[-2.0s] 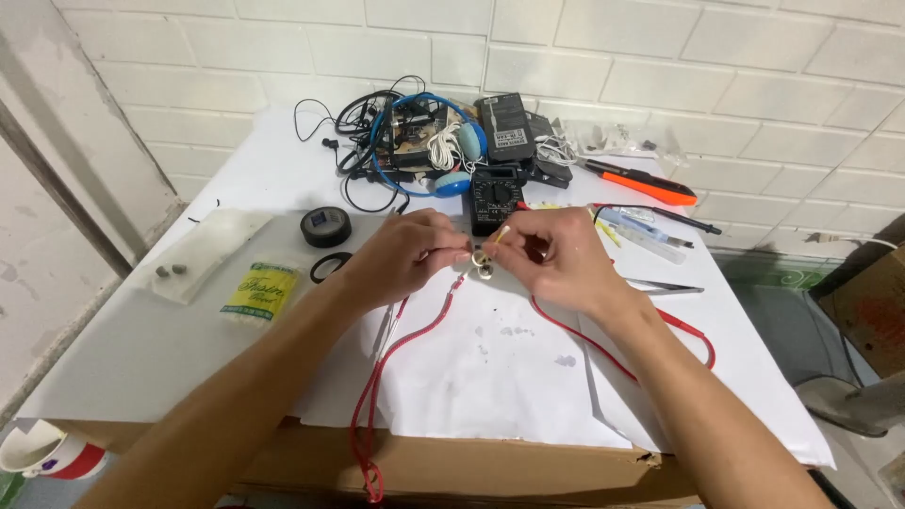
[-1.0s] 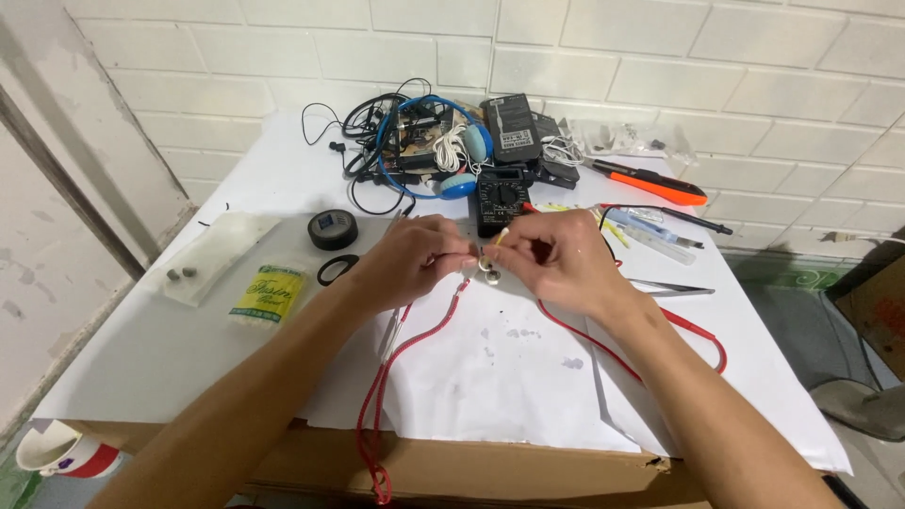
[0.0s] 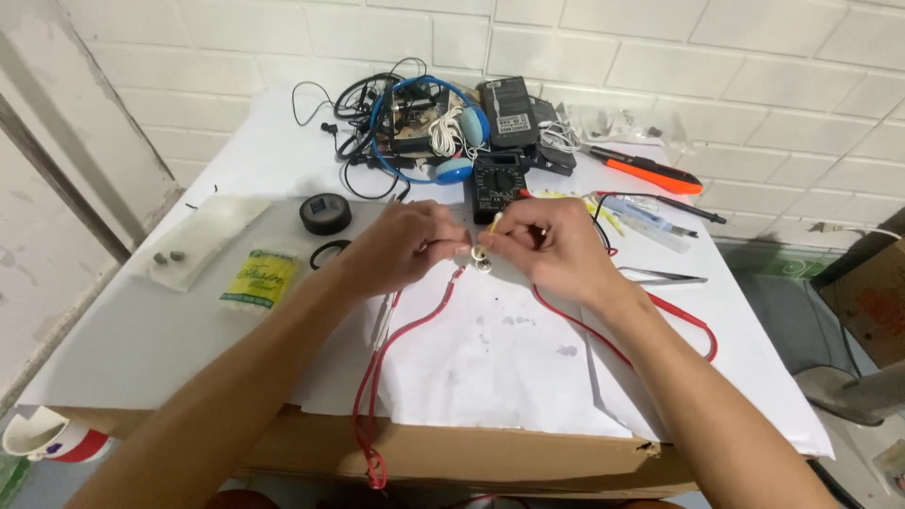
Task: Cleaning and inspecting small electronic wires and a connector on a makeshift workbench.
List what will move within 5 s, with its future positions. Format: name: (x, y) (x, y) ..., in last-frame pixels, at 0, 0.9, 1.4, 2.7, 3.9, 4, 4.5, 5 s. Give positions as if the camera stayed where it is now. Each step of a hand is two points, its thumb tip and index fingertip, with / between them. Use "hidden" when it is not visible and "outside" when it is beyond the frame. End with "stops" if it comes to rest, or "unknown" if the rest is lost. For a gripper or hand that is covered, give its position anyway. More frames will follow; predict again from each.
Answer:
white earbuds with red cable: (478, 253) (479, 249) (478, 253) (478, 253) (473, 267) (473, 270) stops
yellow cotton swab: (491, 229) (491, 223) (493, 224) (493, 224) (537, 222) (532, 211) (489, 227) (484, 253)
right hand: (492, 244)/(496, 251) (487, 231)/(490, 244) (488, 235)/(499, 251) (490, 232)/(509, 250) (529, 201)/(524, 192) (523, 198)/(514, 203) (490, 243)/(483, 228) (493, 271)/(485, 266)

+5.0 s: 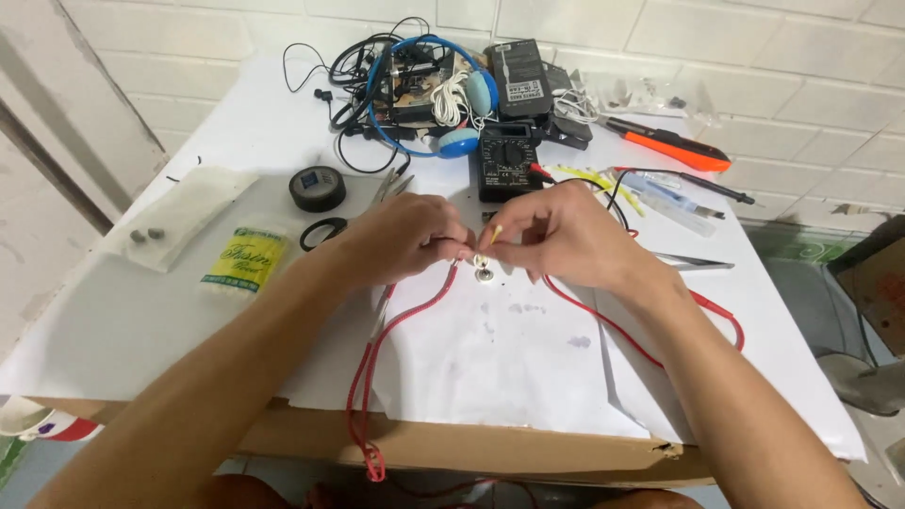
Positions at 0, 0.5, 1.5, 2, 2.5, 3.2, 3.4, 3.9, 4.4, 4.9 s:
left hand: (461, 246)/(458, 254) (459, 249)/(465, 253) (457, 242)/(463, 243) (457, 244)/(461, 246) (461, 246)/(464, 246) (473, 275)/(454, 276) (472, 277)/(447, 279) (471, 280)/(462, 272) (463, 285)/(462, 267) (452, 272)/(465, 261)

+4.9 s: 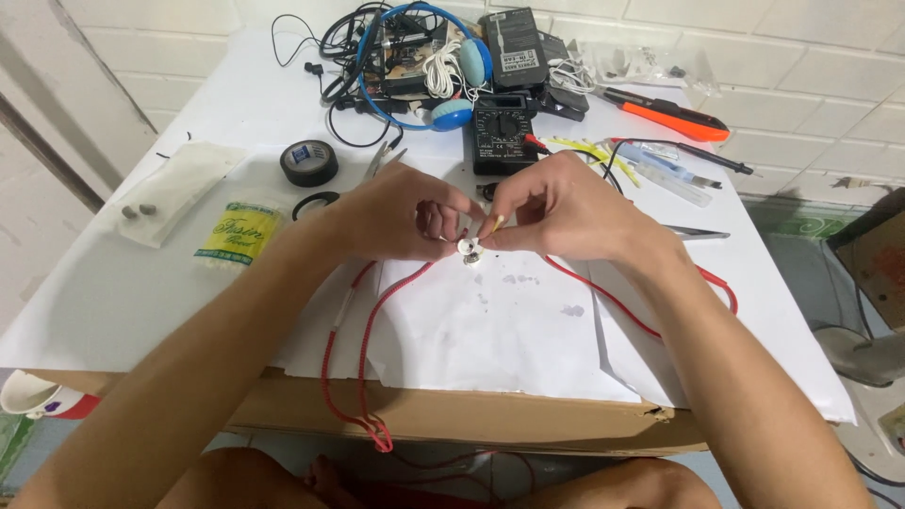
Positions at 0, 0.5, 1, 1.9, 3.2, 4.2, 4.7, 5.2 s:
left hand: (446, 246)/(459, 235) (444, 245)/(484, 190) (446, 238)/(485, 177) (447, 243)/(485, 179) stops

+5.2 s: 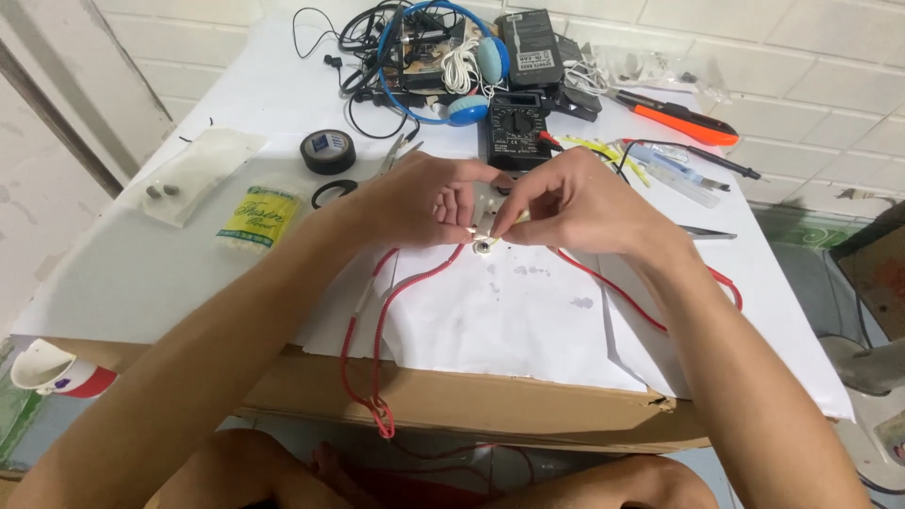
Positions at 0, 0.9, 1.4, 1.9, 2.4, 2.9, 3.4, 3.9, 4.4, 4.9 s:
white earbuds with red cable: (482, 243) (480, 235) (479, 224) (482, 223) (480, 226) (478, 229) (481, 213) (479, 234) stops
yellow cotton swab: (512, 223) (515, 217) (517, 205) (518, 203) (519, 200) (526, 197) (546, 146) (511, 199) (513, 211) (509, 219)
left hand: (466, 238)/(495, 175) (463, 237)/(498, 172) (463, 227)/(504, 165) (466, 235)/(495, 172) (461, 236)/(494, 159) (461, 238)/(491, 171) (470, 215)/(483, 205) (464, 227)/(475, 223) stops
right hand: (508, 236)/(508, 236) (511, 230)/(508, 229) (518, 214)/(511, 206) (516, 215)/(520, 215) (512, 218)/(515, 215) (513, 215)/(517, 213) (538, 163)/(541, 157) (508, 218)/(512, 212) (508, 226)/(510, 223) (501, 243)/(503, 237)

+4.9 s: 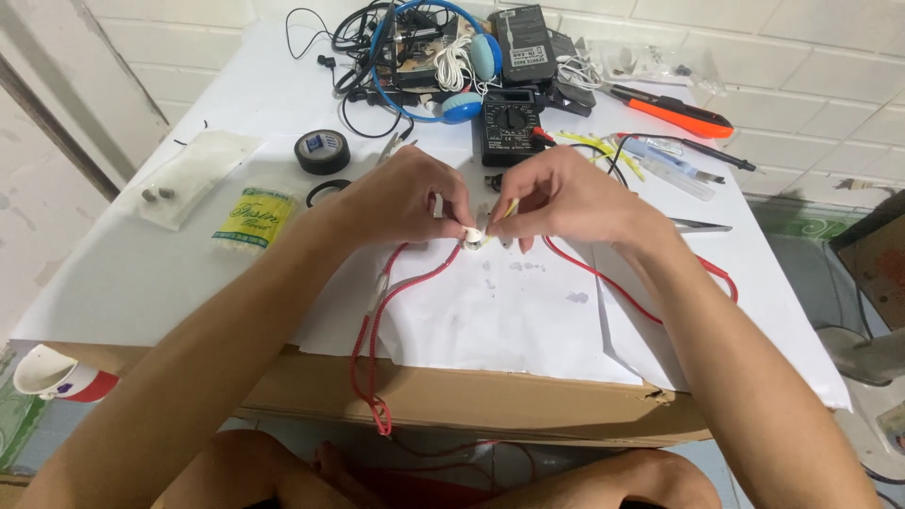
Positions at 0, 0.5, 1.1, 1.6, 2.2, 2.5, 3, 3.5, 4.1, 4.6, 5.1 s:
white earbuds with red cable: (472, 236) (473, 240) (472, 244) (472, 247) (471, 249) (470, 250) (468, 250) (482, 193) (482, 186) stops
yellow cotton swab: (503, 215) (503, 211) (503, 218) (503, 212) (493, 214) (498, 220) (507, 225) (536, 171) (517, 151) (509, 162) (510, 160)
left hand: (461, 228)/(470, 227) (460, 229)/(471, 227) (459, 232)/(474, 230) (460, 237)/(473, 233) (457, 238)/(470, 242) (457, 239)/(470, 241) (457, 240)/(467, 242) (473, 196)/(487, 170) (469, 199)/(481, 176) (469, 204)/(481, 183) (476, 200)/(481, 181)
right hand: (496, 240)/(498, 233) (493, 239)/(495, 232) (494, 243)/(498, 239) (495, 241)/(502, 235) (492, 241)/(493, 237) (495, 244)/(499, 240) (500, 247)/(504, 244) (529, 157)/(516, 187) (516, 158)/(511, 130) (510, 172)/(502, 157) (505, 171)/(502, 157)

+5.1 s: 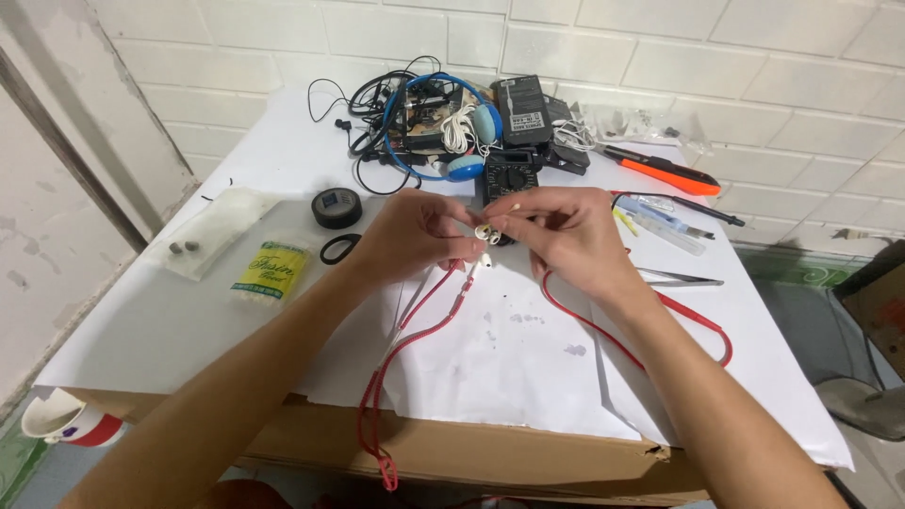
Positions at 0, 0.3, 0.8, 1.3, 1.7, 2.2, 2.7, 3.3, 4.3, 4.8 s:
white earbuds with red cable: (484, 233) (487, 234) (482, 229) (483, 240) (485, 251) (484, 248) (482, 248) (483, 252) (479, 247) (485, 272)
yellow cotton swab: (506, 216) (508, 217) (509, 215) (524, 225) (528, 229) (519, 231) (516, 222) (500, 233) stops
left hand: (476, 251)/(480, 232) (475, 252)/(484, 230) (470, 243)/(481, 219) (462, 242)/(481, 225) (463, 247)/(484, 235) (462, 248)/(482, 233) (467, 255)/(481, 244) (469, 260)/(475, 255) (465, 255)/(469, 250) (469, 262)/(472, 267)
right hand: (502, 226)/(498, 214) (510, 221)/(502, 213) (508, 227)/(502, 216) (524, 233)/(522, 218) (531, 239)/(521, 236) (522, 248)/(515, 245) (515, 229)/(512, 211) (497, 242)/(489, 227) (511, 231)/(501, 220) (506, 239)/(507, 216)

